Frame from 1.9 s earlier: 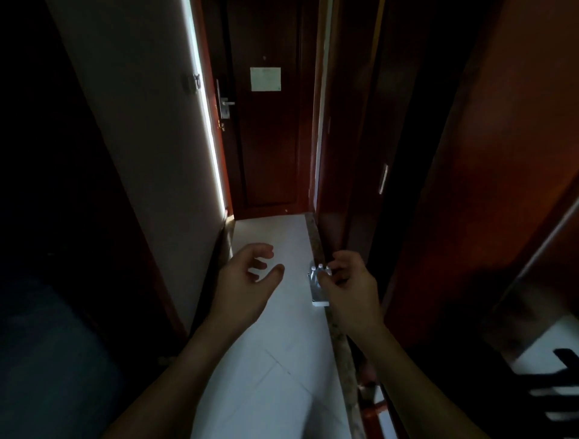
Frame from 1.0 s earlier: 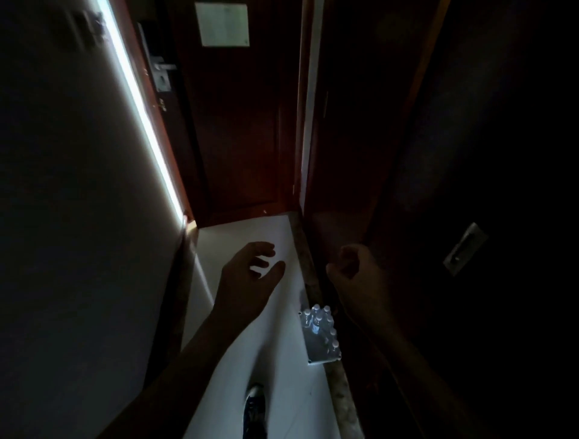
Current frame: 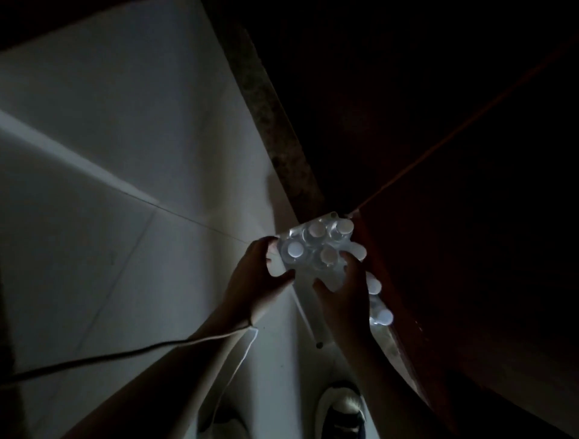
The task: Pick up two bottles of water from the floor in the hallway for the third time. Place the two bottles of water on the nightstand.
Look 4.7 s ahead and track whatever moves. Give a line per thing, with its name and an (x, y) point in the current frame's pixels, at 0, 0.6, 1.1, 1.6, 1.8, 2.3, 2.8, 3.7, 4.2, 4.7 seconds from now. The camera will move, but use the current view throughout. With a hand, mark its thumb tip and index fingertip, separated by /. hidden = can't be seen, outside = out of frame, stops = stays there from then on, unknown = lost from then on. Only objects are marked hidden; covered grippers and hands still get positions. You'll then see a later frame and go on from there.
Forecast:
left hand: (297, 271)/(281, 238) (307, 272)/(297, 242) unknown
right hand: (314, 277)/(337, 248) (302, 265)/(326, 253) unknown

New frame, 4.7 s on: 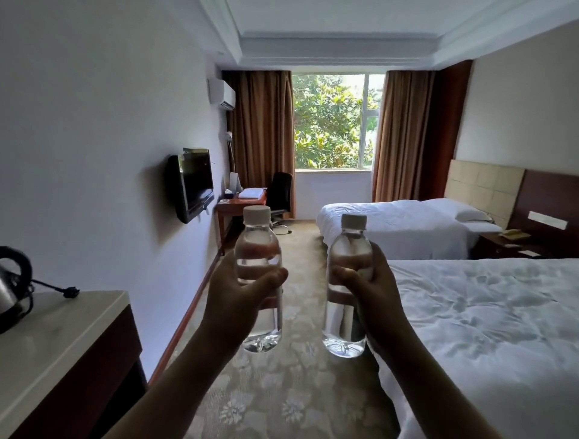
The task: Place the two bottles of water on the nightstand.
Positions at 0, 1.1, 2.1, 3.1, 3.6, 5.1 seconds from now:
clear water bottle with white cap: (259, 281) (271, 179) (286, 162) (360, 157) (391, 158) (502, 168)
clear water bottle with white cap: (349, 287) (296, 180) (300, 165) (367, 159) (397, 160) (510, 171)
left hand: (282, 271)/(273, 250) (277, 174)/(274, 172) (290, 159)/(288, 160) (363, 158)/(364, 155) (392, 158)/(394, 156) (503, 168)/(506, 167)
right hand: (332, 270)/(343, 243) (292, 173)/(297, 168) (296, 162)/(300, 160) (366, 157)/(371, 154) (397, 158)/(401, 154) (510, 170)/(516, 167)

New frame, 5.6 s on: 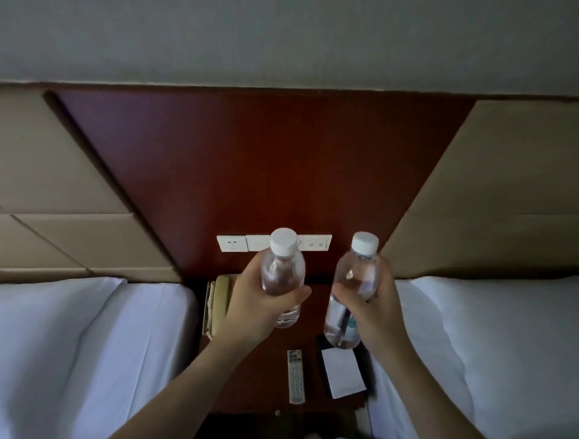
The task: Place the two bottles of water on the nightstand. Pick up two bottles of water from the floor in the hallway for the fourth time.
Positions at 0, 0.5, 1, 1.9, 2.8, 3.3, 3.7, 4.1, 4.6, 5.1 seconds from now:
clear water bottle with white cap: (283, 279) (287, 288) (289, 301) (289, 285) (292, 280) (293, 281) (291, 285) (291, 285) hidden hidden
clear water bottle with white cap: (352, 291) (322, 293) (316, 304) (310, 284) (311, 280) (312, 281) (306, 279) hidden hidden hidden
left hand: (306, 292)/(291, 260) (297, 297)/(288, 280) (296, 312)/(288, 294) (295, 303)/(287, 283) (295, 299)/(294, 283) (298, 299)/(294, 279) (290, 273)/(283, 262) (156, 258)/(152, 256) unknown
right hand: (334, 290)/(353, 254) (310, 297)/(322, 280) (304, 312)/(318, 295) (298, 298)/(306, 283) (300, 298)/(305, 281) (299, 299)/(306, 280) (307, 271)/(319, 250) (212, 247)/(214, 236) unknown

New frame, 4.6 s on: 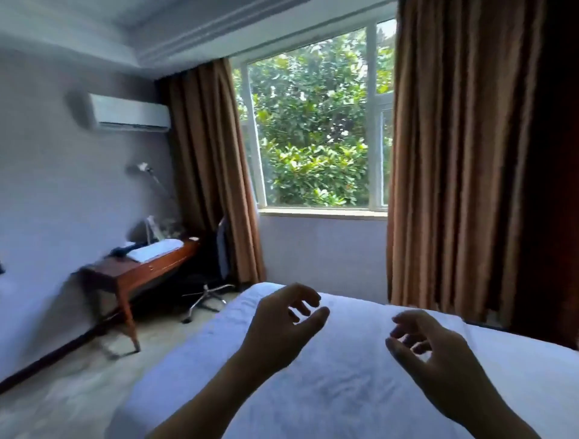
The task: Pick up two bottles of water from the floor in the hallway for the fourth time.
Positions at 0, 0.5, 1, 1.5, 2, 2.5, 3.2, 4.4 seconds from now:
left hand: (327, 310)/(321, 306) outside outside outside outside outside outside unknown
right hand: (382, 342)/(391, 327) (8, 324)/(20, 305) outside outside outside outside outside unknown

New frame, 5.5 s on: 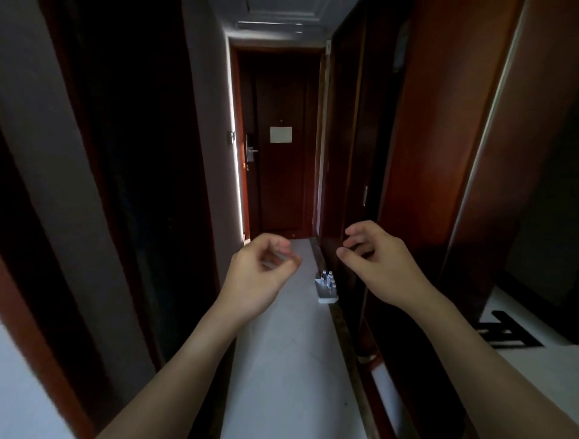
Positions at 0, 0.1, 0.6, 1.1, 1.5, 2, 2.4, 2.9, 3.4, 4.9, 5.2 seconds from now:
clear water bottle with white cap: hidden hidden hidden (323, 277) (323, 277) (323, 277) (323, 277) (323, 277) (323, 277) (333, 151) (340, 147)
clear water bottle with white cap: hidden hidden hidden (333, 291) (333, 291) (333, 291) (333, 291) (333, 291) (334, 291) (345, 155) (350, 152)
left hand: (300, 255)/(292, 249) (304, 230)/(298, 227) (292, 176)/(289, 176) (289, 160)/(288, 157) (301, 161)/(300, 158) (315, 164)/(315, 161) (328, 179)/(329, 178) (325, 230)/(326, 230) (324, 280)/(325, 277) (337, 148)/(337, 150) (343, 144)/(347, 147)
right hand: (338, 249)/(342, 232) (334, 228)/(337, 214) (306, 177)/(308, 170) (298, 159)/(300, 155) (307, 158)/(309, 155) (320, 163)/(322, 159) (334, 179)/(336, 177) (335, 232)/(337, 232) (328, 289)/(336, 289) (343, 151)/(347, 151) (349, 147)/(352, 147)

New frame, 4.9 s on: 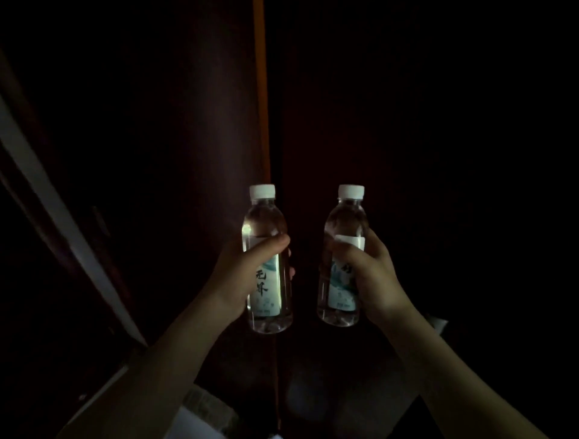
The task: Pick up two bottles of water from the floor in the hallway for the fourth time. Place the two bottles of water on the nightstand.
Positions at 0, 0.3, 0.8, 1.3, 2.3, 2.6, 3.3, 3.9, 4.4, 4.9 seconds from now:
clear water bottle with white cap: (266, 260) (344, 243) hidden hidden hidden hidden hidden hidden hidden hidden
clear water bottle with white cap: (344, 256) (434, 258) hidden hidden hidden hidden hidden hidden hidden hidden
left hand: (291, 243)/(288, 245) (372, 229)/(369, 224) unknown
right hand: (332, 245)/(331, 231) (422, 237)/(426, 224) unknown

